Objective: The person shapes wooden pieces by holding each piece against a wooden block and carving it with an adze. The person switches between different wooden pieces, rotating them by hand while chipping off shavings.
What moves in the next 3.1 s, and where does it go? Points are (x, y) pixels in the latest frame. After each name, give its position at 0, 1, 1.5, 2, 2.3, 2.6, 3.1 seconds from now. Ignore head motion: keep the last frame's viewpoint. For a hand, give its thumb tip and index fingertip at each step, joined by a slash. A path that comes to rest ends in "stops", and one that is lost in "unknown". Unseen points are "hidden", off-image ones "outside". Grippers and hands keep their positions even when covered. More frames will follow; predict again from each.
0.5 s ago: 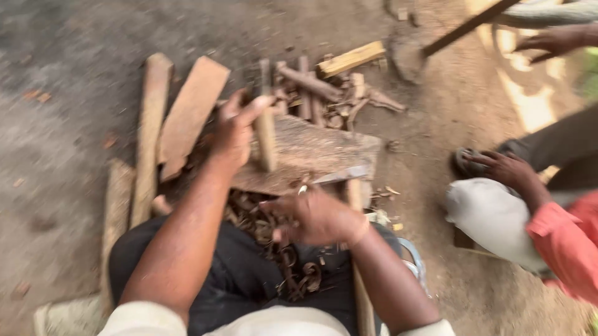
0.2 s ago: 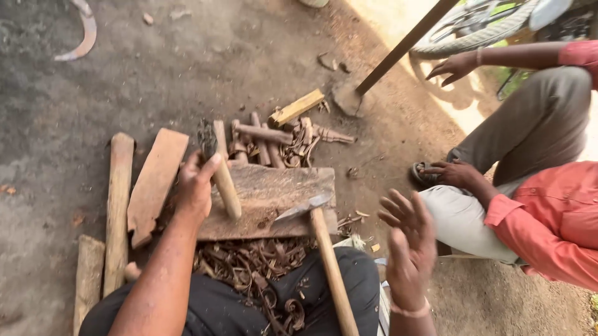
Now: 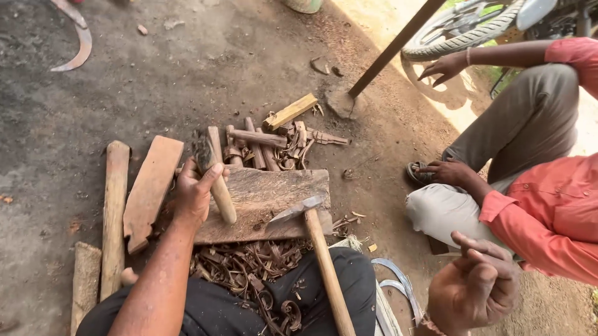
wooden handle with a dark end: (216, 180) (210, 188) (213, 188) (214, 189) (203, 184) (199, 180) (198, 171)
left hand: (219, 167)/(214, 161) (225, 175)/(220, 175) (226, 174)/(218, 178) (227, 174)/(222, 173) (216, 174)/(210, 171) (206, 169)/(205, 167) (179, 161)/(201, 158)
right hand: (466, 258)/(465, 243) (259, 232)/(259, 228) (272, 228)/(271, 229) (257, 240)/(261, 237) (375, 195)/(399, 183) (492, 244)/(523, 254) (431, 209)/(449, 197)

